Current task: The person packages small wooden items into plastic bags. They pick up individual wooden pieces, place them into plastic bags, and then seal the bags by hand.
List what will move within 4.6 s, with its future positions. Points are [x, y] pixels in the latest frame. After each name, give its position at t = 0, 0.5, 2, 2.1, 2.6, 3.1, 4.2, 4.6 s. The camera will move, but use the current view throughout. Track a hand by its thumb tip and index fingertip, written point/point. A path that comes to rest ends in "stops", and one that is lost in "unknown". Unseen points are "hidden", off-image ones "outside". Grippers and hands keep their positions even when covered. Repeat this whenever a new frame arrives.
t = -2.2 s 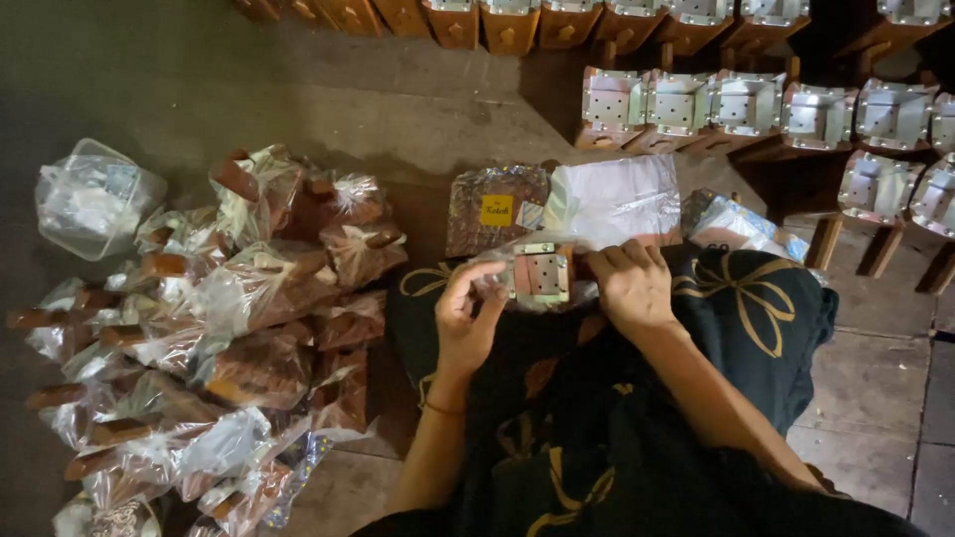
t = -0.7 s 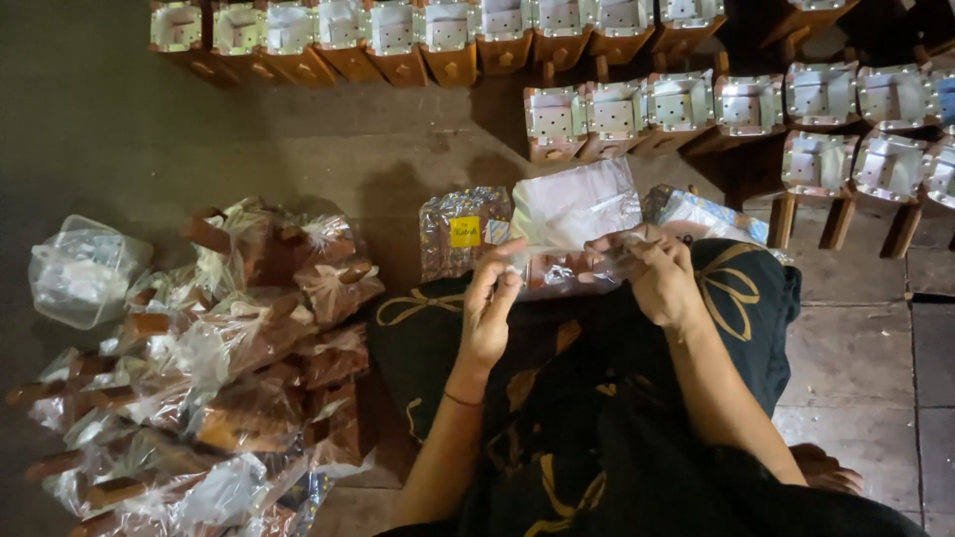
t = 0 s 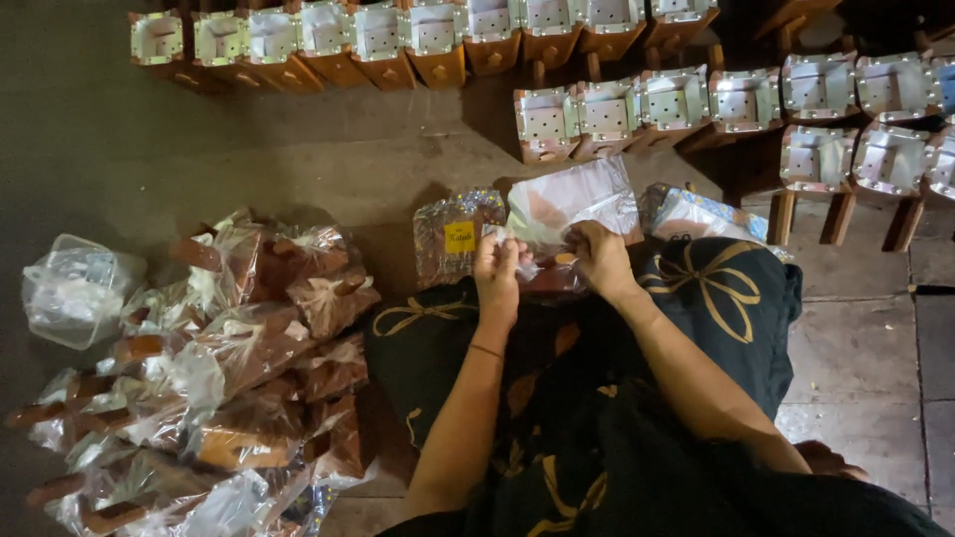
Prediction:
left hand: [510, 241]/[511, 237] [535, 244]/[529, 221] [503, 246]/[511, 234] [503, 249]/[512, 240] [482, 258]/[486, 255] [507, 251]/[514, 255] [519, 247]/[500, 206] [513, 245]/[501, 200]
right hand: [579, 241]/[569, 233] [523, 237]/[532, 216] [550, 254]/[544, 243] [561, 248]/[560, 244] [584, 258]/[591, 254] [564, 237]/[567, 238] [539, 231]/[538, 216] [537, 249]/[533, 241]

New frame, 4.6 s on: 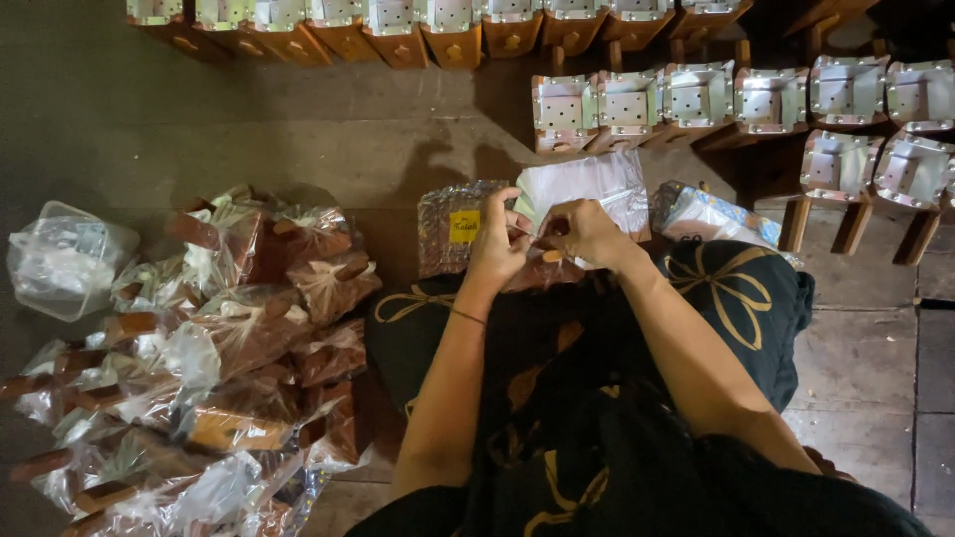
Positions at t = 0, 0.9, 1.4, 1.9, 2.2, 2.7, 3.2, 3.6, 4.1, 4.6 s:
wooden grater box with metal top: [545, 270] [545, 270] [470, 239] [358, 163] [349, 156] [346, 172] stops
clear plastic bag: [543, 260] [542, 254] [467, 233] [359, 156] [347, 149] [346, 167] stops
clear plastic bag: hidden hidden hidden hidden hidden hidden [615, 273] [629, 268] [713, 240] [729, 265]
stack of white plastic bags: [585, 186] [585, 186] [585, 186] [585, 186] [585, 186] [595, 222] [595, 223] [594, 218] [574, 252] [555, 233]
left hand: [523, 237]/[514, 191] [503, 237]/[510, 215] [467, 214]/[465, 210] [336, 159]/[330, 141] [376, 172]/[332, 139] [600, 281]/[558, 193] [625, 310]/[627, 210] [621, 290]/[625, 232] [567, 329]/[541, 254] [565, 312]/[558, 272]
right hand: [547, 242]/[543, 234] [569, 243]/[574, 226] [633, 221]/[634, 213] [657, 201]/[665, 195] [623, 203]/[640, 203] [621, 254]/[645, 212] [628, 285]/[640, 264] [658, 253]/[657, 254] [822, 225]/[830, 245] [871, 297]/[884, 334]

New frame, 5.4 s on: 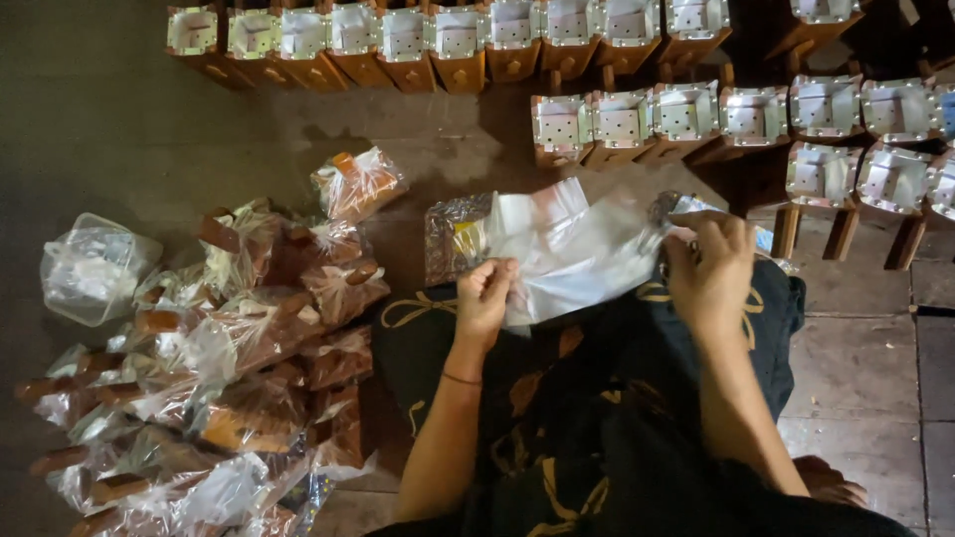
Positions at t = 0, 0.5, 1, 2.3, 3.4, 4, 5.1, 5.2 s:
wooden grater box with metal top: [561, 130] [561, 130] [561, 130] [561, 130] [598, 230] [593, 248] [493, 287] [491, 285]
clear plastic bag: [579, 261] [519, 271] [484, 255] [501, 246] [499, 289] [505, 271] [444, 287] [457, 284]
left hand: [517, 263]/[524, 269] [531, 282]/[519, 275] [434, 260]/[429, 254] [467, 308]/[466, 305] [477, 317]/[479, 342] [473, 298]/[479, 268] [444, 302]/[448, 278] [474, 311]/[486, 301]
right hand: [673, 239]/[677, 225] [535, 287]/[541, 287] [600, 269]/[613, 257] [580, 293]/[570, 284] [576, 232]/[576, 219] [609, 240]/[625, 229] [545, 269]/[542, 266] [544, 272]/[543, 269]

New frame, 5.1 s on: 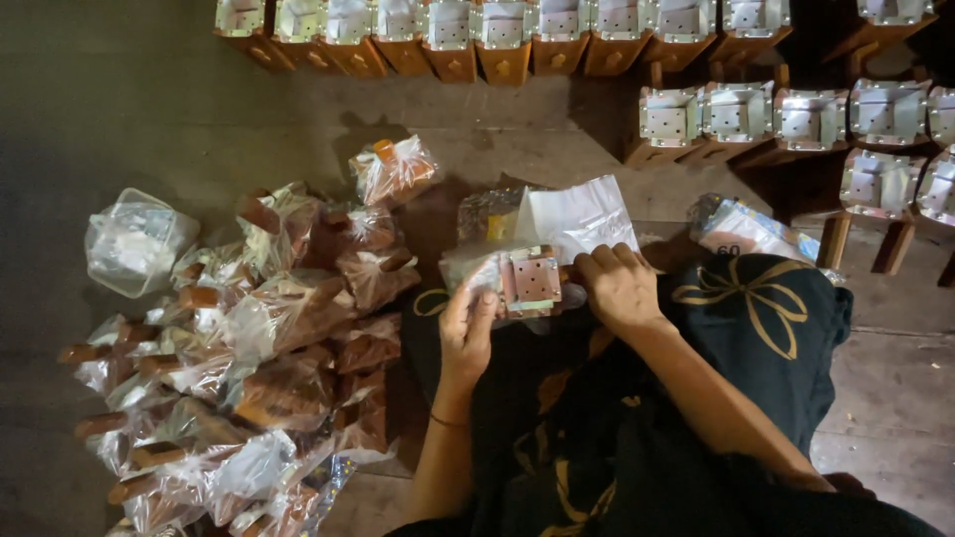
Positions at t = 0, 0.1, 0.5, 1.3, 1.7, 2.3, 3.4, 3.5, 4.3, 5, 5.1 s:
wooden grater box with metal top: [531, 282] [530, 280] [558, 286] [580, 268] stops
clear plastic bag: [489, 279] [501, 277] [555, 283] [577, 262] [610, 248] [571, 251] [585, 252] [583, 251] [577, 256] stops
left hand: [489, 294]/[494, 270] [517, 305]/[529, 295] [616, 349]/[611, 365] [554, 277]/[560, 283] [572, 264]/[568, 262] [536, 220]/[535, 218] [570, 244]/[564, 214] [568, 243]/[563, 214] [560, 239]/[573, 231] [538, 242]/[543, 243] [533, 248]/[539, 246]
right hand: [585, 267]/[582, 263] [585, 270]/[585, 267] [613, 276]/[616, 301] [651, 282]/[664, 292] [680, 238]/[668, 244] [613, 232]/[612, 226] [600, 217]/[596, 203] [603, 222]/[597, 213] [599, 247]/[589, 242] [626, 257]/[625, 258] [629, 260]/[631, 263]

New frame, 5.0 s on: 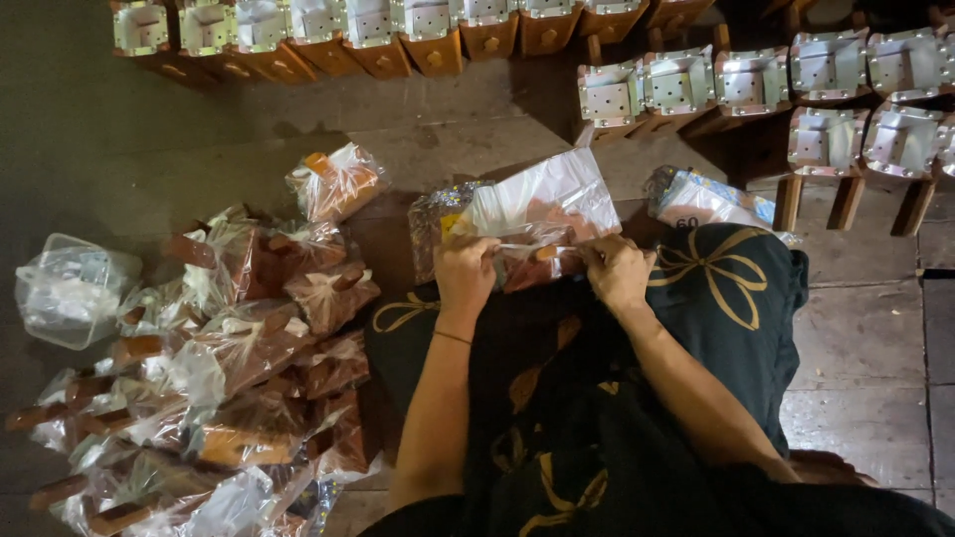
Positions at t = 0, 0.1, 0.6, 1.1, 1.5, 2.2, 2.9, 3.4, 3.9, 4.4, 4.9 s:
wooden grater box with metal top: [537, 267] [537, 267] [537, 267] [537, 267] [537, 267] [537, 267] [537, 267] [537, 267] [539, 255] [325, 163] [247, 153]
clear plastic bag: [534, 255] [534, 254] [537, 248] [539, 249] [538, 249] [530, 252] [529, 250] [533, 249] [559, 249] [329, 155] [250, 147]
left hand: [494, 246]/[498, 247] [489, 253]/[494, 250] [517, 238]/[514, 241] [543, 228]/[528, 203] [527, 239]/[519, 186] [514, 236]/[517, 193] [516, 230]/[522, 199] [512, 236]/[517, 228] [558, 273]/[535, 225] [292, 189]/[311, 191] [221, 138]/[207, 137]
right hand: [585, 249]/[585, 250] [590, 251]/[592, 254] [567, 230]/[567, 229] [540, 215]/[545, 217] [527, 218]/[528, 215] [537, 237]/[534, 228] [541, 234]/[540, 228] [551, 227]/[547, 222] [593, 229]/[591, 211] [616, 214]/[615, 204] [616, 211]/[619, 206]

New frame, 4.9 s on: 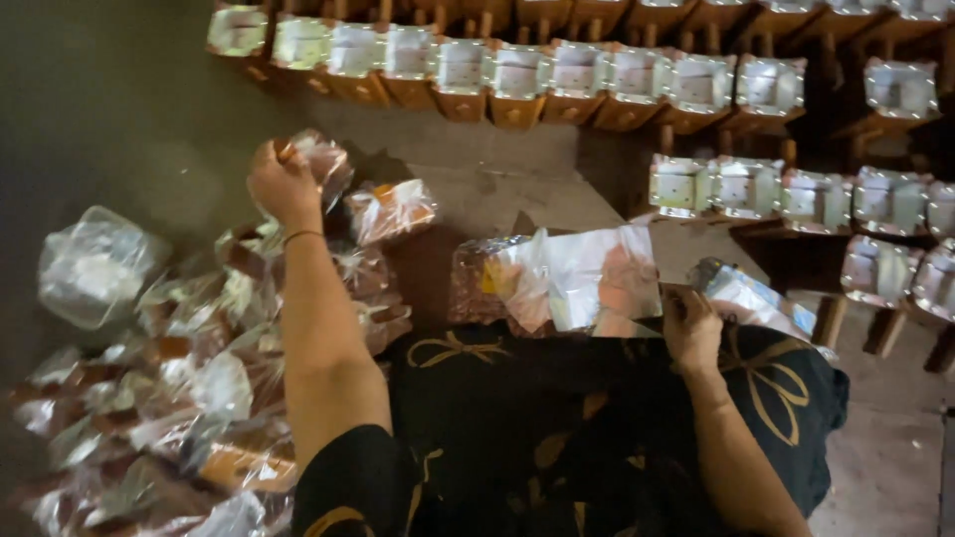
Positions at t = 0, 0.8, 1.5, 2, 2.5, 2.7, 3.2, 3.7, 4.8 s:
wooden grater box with metal top: [313, 170] [322, 197] stops
clear plastic bag: [316, 164] [319, 200] stops
clear plastic bag: [525, 280] [525, 280] [543, 298] [646, 350] [642, 365] [647, 364] [629, 355] [573, 364] [603, 365]
stack of white plastic bags: [604, 277] [601, 274] [653, 296] [694, 300] stops
left hand: [291, 151]/[278, 147] [528, 296]/[505, 274] [526, 309]/[520, 301] [630, 396]/[580, 292] [574, 352]/[585, 348] [606, 406]/[604, 346] [555, 338]/[561, 359] [592, 368]/[580, 353] [545, 353]/[547, 342]
right hand: [666, 295]/[669, 291] [629, 289]/[651, 280] [654, 301]/[623, 282] [638, 358]/[659, 351] [730, 332]/[735, 312] [750, 335]/[739, 317] [722, 341]/[770, 312] [630, 397]/[633, 401] [702, 353]/[681, 350]

